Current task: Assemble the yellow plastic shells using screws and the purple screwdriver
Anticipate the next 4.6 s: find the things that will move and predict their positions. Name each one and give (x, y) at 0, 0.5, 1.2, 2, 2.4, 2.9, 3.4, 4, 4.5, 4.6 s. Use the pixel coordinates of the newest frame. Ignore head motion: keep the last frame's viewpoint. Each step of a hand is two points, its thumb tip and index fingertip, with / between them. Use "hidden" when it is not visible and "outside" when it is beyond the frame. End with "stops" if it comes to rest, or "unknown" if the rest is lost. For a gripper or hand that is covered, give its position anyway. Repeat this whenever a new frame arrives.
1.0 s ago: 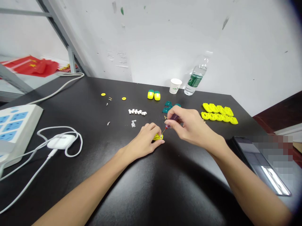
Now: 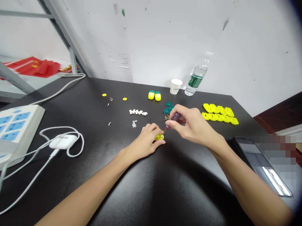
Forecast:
right hand: (169, 123)/(171, 122) (167, 122)/(165, 117) (175, 123)/(170, 123) (170, 121)/(173, 121) (176, 124)/(170, 121) (172, 123)/(173, 123) (171, 121)/(174, 122) (172, 123)/(171, 123) (167, 123)/(172, 123) (168, 122)/(174, 123)

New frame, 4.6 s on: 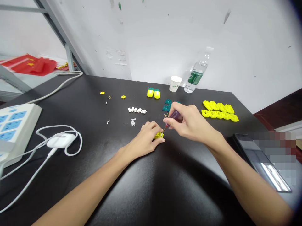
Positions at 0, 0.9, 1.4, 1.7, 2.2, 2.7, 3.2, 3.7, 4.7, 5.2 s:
right hand: (166, 119)/(172, 120) (173, 122)/(169, 120) (176, 122)/(172, 115) (174, 124)/(170, 117) (174, 124)/(168, 120) (174, 122)/(169, 121) (172, 121)/(170, 120) (169, 120)/(170, 119) (174, 121)/(169, 119) (176, 121)/(171, 121)

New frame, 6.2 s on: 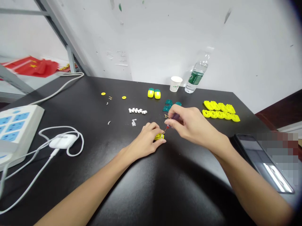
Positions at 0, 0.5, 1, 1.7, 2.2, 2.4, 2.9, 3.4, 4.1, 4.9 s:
yellow plastic shell: (159, 136) (159, 137) (159, 137) (159, 137) (159, 138) (159, 137) (152, 133) (148, 126) (144, 130) (145, 133)
purple screwdriver: (170, 123) (172, 123) (171, 122) (172, 125) (171, 124) (173, 124) (168, 124) (168, 123) (161, 125) (163, 129)
left hand: (165, 141)/(165, 135) (165, 141)/(165, 135) (165, 141)/(165, 135) (165, 142)/(166, 137) (166, 141)/(166, 136) (166, 141)/(165, 133) (160, 136)/(156, 128) (156, 130)/(155, 127) (148, 118)/(149, 123) (140, 111)/(154, 127)
right hand: (169, 121)/(171, 120) (174, 123)/(171, 123) (171, 121)/(171, 121) (177, 126)/(172, 127) (174, 124)/(172, 124) (174, 124)/(173, 123) (169, 126)/(164, 125) (171, 126)/(164, 125) (167, 129)/(164, 132) (163, 130)/(170, 135)

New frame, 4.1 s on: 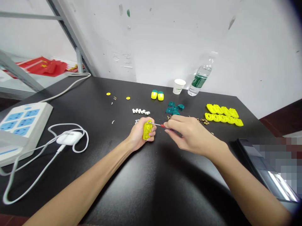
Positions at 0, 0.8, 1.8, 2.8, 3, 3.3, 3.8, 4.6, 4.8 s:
yellow plastic shell: (147, 130) (148, 134) (144, 126) (142, 125) (142, 126) (142, 124) (144, 126) (144, 129) (145, 130)
purple screwdriver: (165, 126) (166, 130) (167, 127) (160, 128) (161, 129) (159, 128) (164, 129) (160, 131) (162, 132)
left hand: (152, 119)/(152, 124) (144, 112)/(157, 128) (139, 110)/(153, 124) (141, 107)/(149, 127) (140, 108)/(148, 127) (139, 109)/(148, 127) (143, 112)/(150, 129) (145, 111)/(150, 129) (146, 112)/(150, 131)
right hand: (170, 130)/(167, 133) (166, 131)/(173, 136) (165, 131)/(171, 128) (161, 131)/(167, 138) (161, 130)/(165, 135) (159, 127)/(164, 134) (160, 132)/(168, 132) (161, 133)/(164, 138) (162, 133)/(167, 140)

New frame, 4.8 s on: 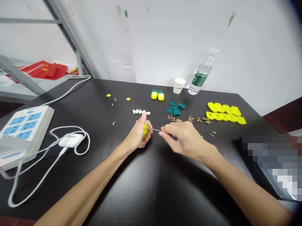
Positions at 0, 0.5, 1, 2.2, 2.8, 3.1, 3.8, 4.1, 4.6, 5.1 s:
yellow plastic shell: (145, 131) (146, 129) (146, 129) hidden (159, 140) (162, 143) (164, 145) (163, 143) stops
purple screwdriver: (163, 132) (166, 132) (163, 131) (172, 117) (172, 124) (175, 122) (177, 119) (194, 110) (189, 118) (201, 115)
right hand: (163, 134)/(168, 141) (162, 132)/(166, 138) (160, 131)/(168, 135) (179, 120)/(171, 119) (174, 132)/(167, 133) (176, 130)/(169, 131) (181, 122)/(177, 117) (191, 111)/(191, 109) (187, 114)/(186, 111) (201, 111)/(199, 110)

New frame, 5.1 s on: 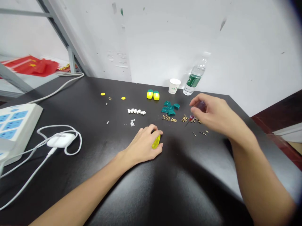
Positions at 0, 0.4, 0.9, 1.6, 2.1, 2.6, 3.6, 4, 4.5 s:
purple screwdriver: (193, 115) (211, 112) (210, 112) (208, 112) (209, 111) (182, 116) (169, 131) (166, 130) (163, 134)
small brass screw: hidden hidden hidden hidden (200, 120) (166, 129) (161, 131) (159, 132) (155, 132)
left hand: (161, 144)/(163, 135) (165, 146)/(163, 133) (165, 146)/(164, 131) (165, 147)/(164, 131) (167, 146)/(163, 129) (164, 137)/(165, 126) (158, 129)/(154, 140) (158, 137)/(159, 122) (159, 152)/(162, 123)
right hand: (194, 110)/(191, 110) (212, 108)/(209, 109) (214, 107)/(210, 108) (211, 109)/(208, 109) (213, 106)/(210, 108) (184, 110)/(183, 111) (161, 132)/(156, 134) (164, 131)/(159, 134) (163, 137)/(160, 140)

